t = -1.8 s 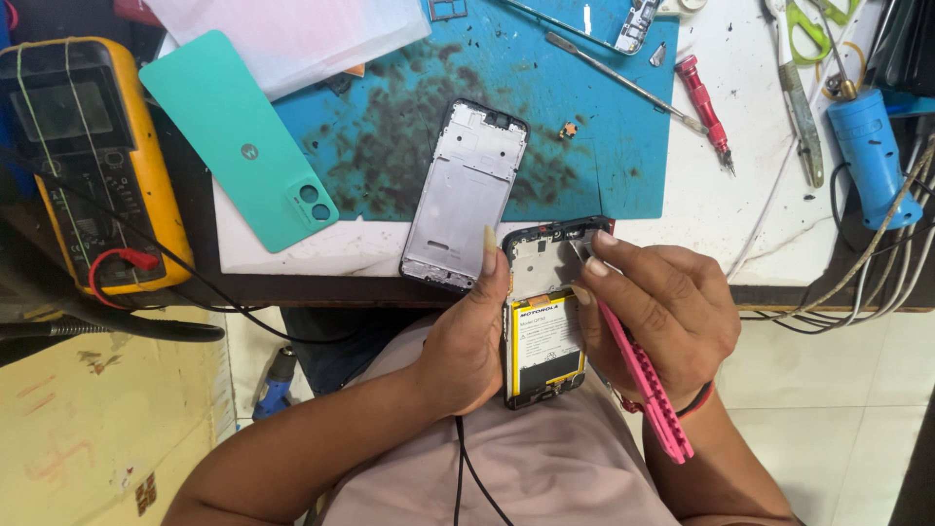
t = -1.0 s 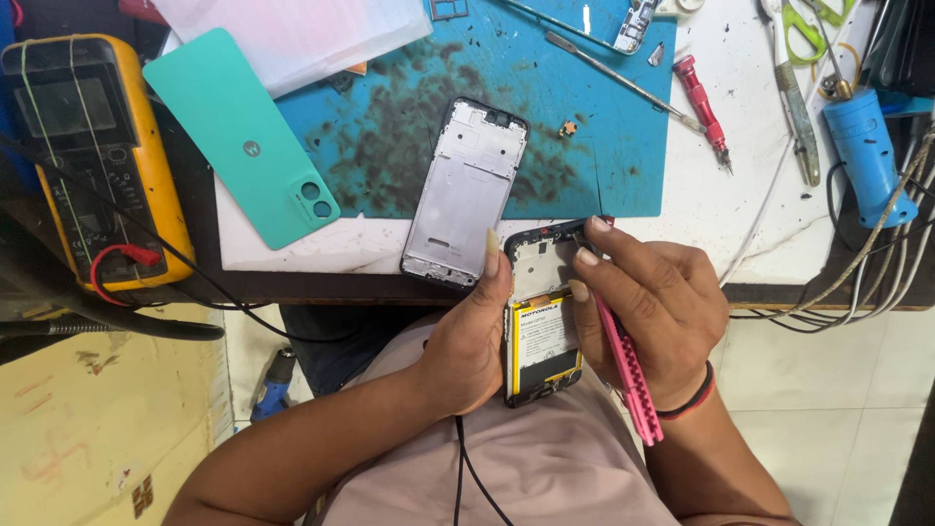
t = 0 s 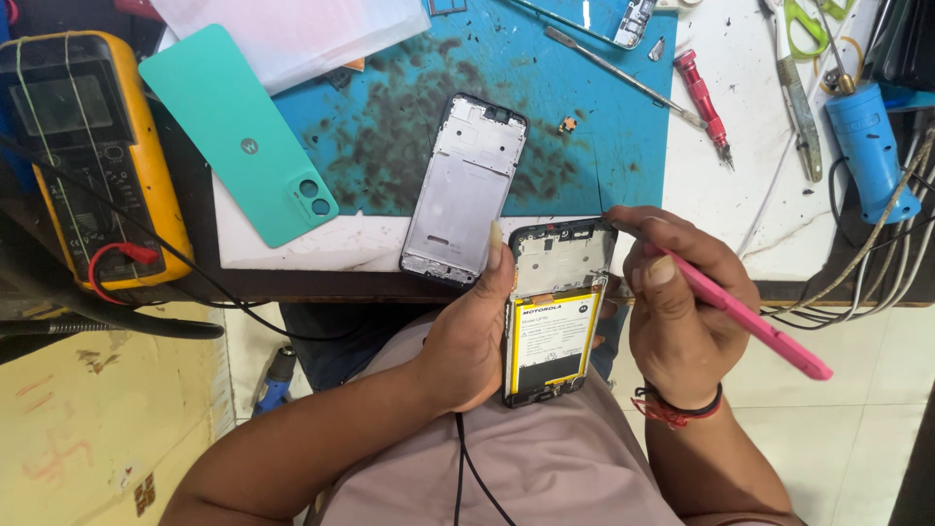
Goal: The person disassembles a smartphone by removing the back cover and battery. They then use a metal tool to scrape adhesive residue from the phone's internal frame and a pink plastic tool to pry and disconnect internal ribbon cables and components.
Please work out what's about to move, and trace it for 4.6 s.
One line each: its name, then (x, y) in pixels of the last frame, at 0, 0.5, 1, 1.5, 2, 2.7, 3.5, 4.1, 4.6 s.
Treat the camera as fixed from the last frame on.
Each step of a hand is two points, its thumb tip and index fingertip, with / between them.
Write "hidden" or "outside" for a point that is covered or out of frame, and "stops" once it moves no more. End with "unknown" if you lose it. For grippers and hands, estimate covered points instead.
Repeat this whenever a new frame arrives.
opened phone with yellow battery: (554, 310) (552, 309) (565, 277) (714, 157) (734, 159) stops
pink utility knife: (733, 307) (761, 287) (791, 274) (877, 277) (626, 366) (840, 70) (854, 77) stops
silver phone display frame: (465, 188) (465, 188) (465, 188) (465, 188) (465, 188) (465, 188) (479, 166) (505, 189) (513, 194)
left hand: (497, 247)/(584, 256) (491, 240)/(586, 248) (545, 227)/(595, 211) (677, 118)/(701, 112) (409, 138)/(608, 134) (311, 182)/(519, 183) (162, 167)/(393, 108) (261, 168)/(463, 134) (308, 166)/(492, 148)
right hand: (660, 268)/(654, 237) (711, 256)/(691, 227) (751, 245)/(732, 216) (823, 240)/(807, 208) (545, 299)/(541, 272) (836, 131)/(854, 138) (427, 305)/(422, 235) (540, 296)/(524, 277) (609, 232)/(619, 219)

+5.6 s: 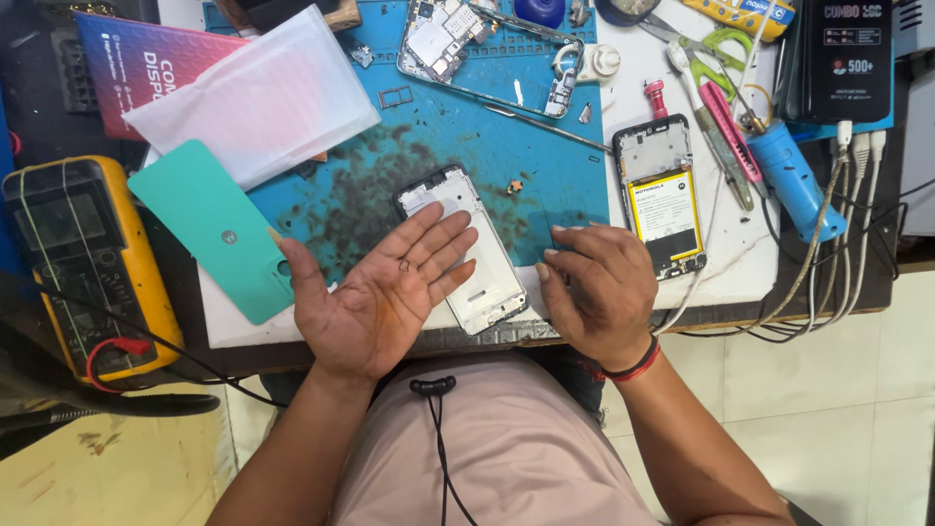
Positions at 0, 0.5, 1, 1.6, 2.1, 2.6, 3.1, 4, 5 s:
metal tweezers: hidden hidden hidden hidden hidden (827, 96) (699, 244) (572, 287) (567, 276)
stained grey cloth: hidden hidden hidden hidden (795, 36) (760, 98) (617, 140) (612, 126) (612, 126)
right hand: (545, 265)/(552, 252) (551, 257)/(558, 243) (766, 118)/(757, 94) (763, 90)/(791, 88) (803, 76)/(814, 66) (821, 140)/(811, 143) (621, 192)/(620, 194) (513, 299)/(501, 269) (515, 284)/(519, 264)

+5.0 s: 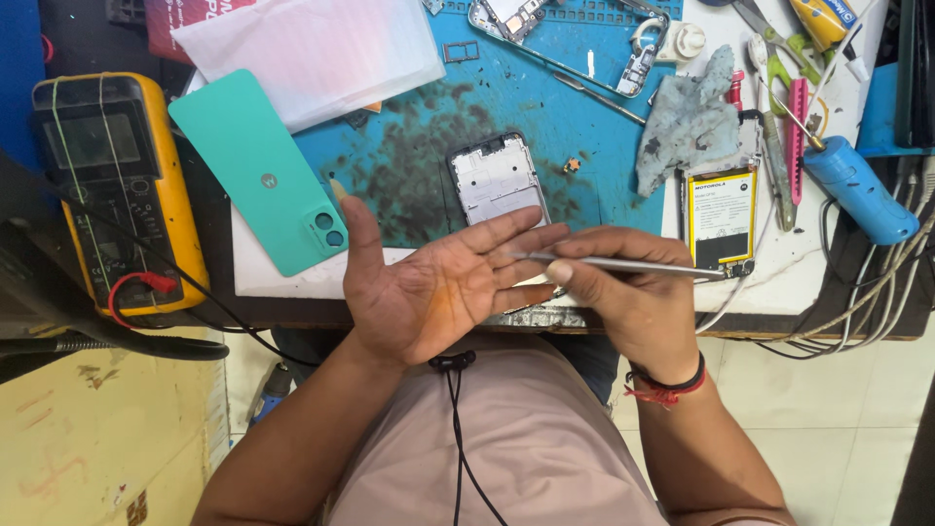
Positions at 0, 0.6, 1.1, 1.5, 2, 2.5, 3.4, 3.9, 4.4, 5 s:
metal tweezers: (621, 264) (621, 105) (612, 104) (612, 108) (609, 111) (624, 129) (594, 169) (587, 182) (683, 157) (612, 136)
left hand: (340, 204)/(539, 213) (502, 203)/(489, 159) (501, 197)/(488, 156) (500, 198)/(490, 152) (498, 197)/(493, 145) (498, 198)/(493, 146) (499, 198)/(494, 146) (499, 200)/(494, 148) (500, 199)/(481, 139) (500, 196)/(477, 140)
right hand: (564, 267)/(569, 246) (559, 116)/(560, 113) (551, 117)/(555, 115) (550, 121)/(554, 118) (545, 124)/(552, 120) (553, 131)/(563, 125) (537, 152)/(549, 147) (530, 160)/(547, 155) (647, 134)/(650, 131) (576, 151)/(596, 127)

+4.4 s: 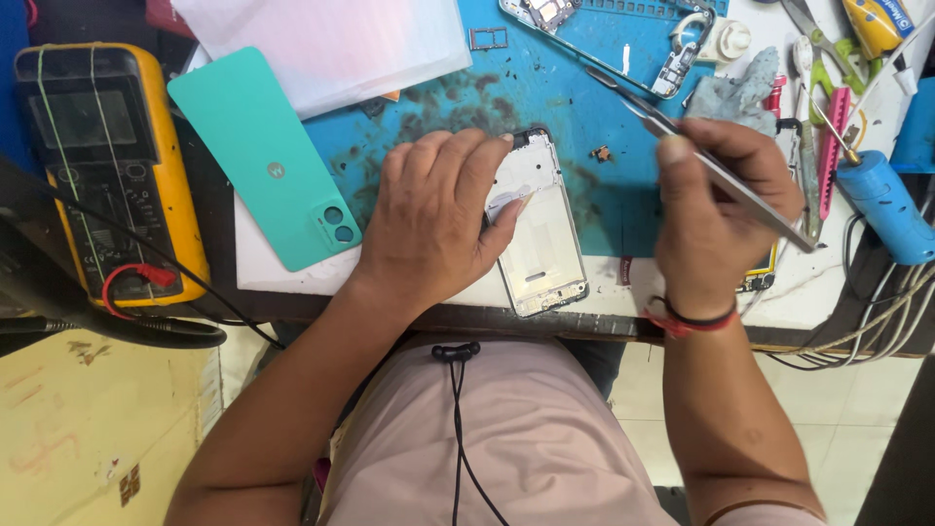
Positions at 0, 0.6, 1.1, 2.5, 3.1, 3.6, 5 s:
metal tweezers: (720, 172) (643, 142) (624, 135) (541, 232) (552, 102) (537, 82) (603, 198)
small copper and black component: (600, 153) (597, 146) (575, 135) (517, 138) (513, 142) hidden (516, 136)
left hand: (519, 202)/(505, 138) (519, 199)/(500, 139) (520, 199)/(497, 137) (517, 203)/(492, 158) (518, 204)/(489, 163) (518, 203)/(491, 164) (513, 199)/(505, 164)
right hand: (684, 144)/(687, 141) (603, 154)/(627, 130) (583, 138)/(611, 121) (561, 196)/(534, 163) (523, 130)/(546, 118) (510, 139)/(540, 119) (552, 177)/(560, 159)

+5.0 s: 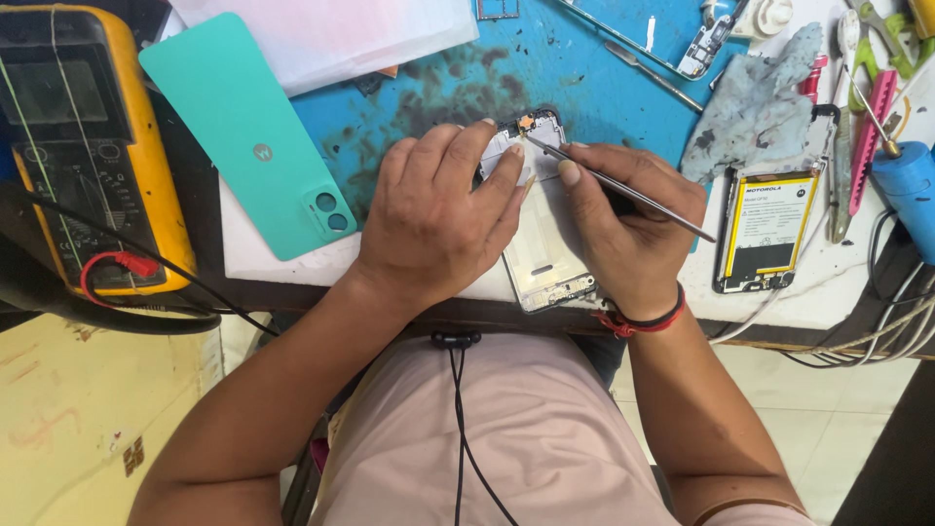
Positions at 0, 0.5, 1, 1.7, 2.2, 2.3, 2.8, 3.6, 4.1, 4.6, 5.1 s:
metal tweezers: (621, 188) (625, 181) (639, 189) (628, 180) (621, 174) (621, 173) (677, 203) (619, 226) stops
stained grey cloth: (752, 110) (752, 110) (752, 110) (665, 96) (665, 97) (666, 96) (684, 29) stops
left hand: (521, 187)/(513, 148) (519, 185)/(514, 145) (521, 186)/(519, 144) (518, 180)/(519, 144) (518, 182)/(518, 143) (518, 182)/(518, 143) (517, 182)/(513, 143) (519, 183)/(515, 144) (518, 183)/(514, 144) (518, 184)/(514, 144) (521, 184)/(506, 122)
right hand: (565, 163)/(575, 144) (568, 164)/(579, 142) (586, 164)/(592, 152) (651, 155)/(670, 125) (621, 162)/(647, 123) (629, 164)/(654, 116) (664, 169)/(658, 152) (607, 187)/(613, 187) (595, 190)/(603, 186) stops

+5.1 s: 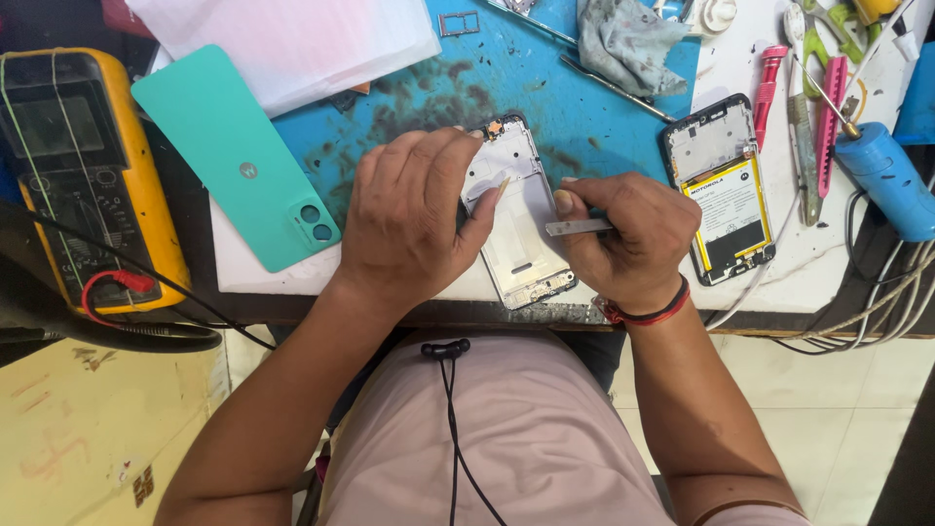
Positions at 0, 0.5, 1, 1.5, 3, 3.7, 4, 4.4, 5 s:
silver phone display frame: (513, 212) (512, 213) (513, 214) (508, 216) (508, 216) (501, 216) (499, 219) (507, 217) (469, 169)
metal tweezers: (583, 225) (582, 227) (624, 224) (608, 150) (634, 168) (621, 147) (643, 173) (557, 298) (641, 302)
left hand: (495, 191)/(473, 134) (494, 191)/(472, 135) (495, 189)/(472, 134) (493, 191)/(468, 131) (495, 192)/(467, 129) (490, 187)/(461, 123) (466, 174)/(449, 116) (449, 180)/(430, 128) (463, 190)/(452, 132)
right hand: (564, 192)/(573, 189) (565, 193)/(569, 189) (684, 180)/(630, 180) (555, 136)/(559, 117) (582, 131)/(583, 108) (575, 112)/(589, 91) (613, 143)/(626, 131) (493, 298)/(554, 250) (581, 259)/(664, 221)

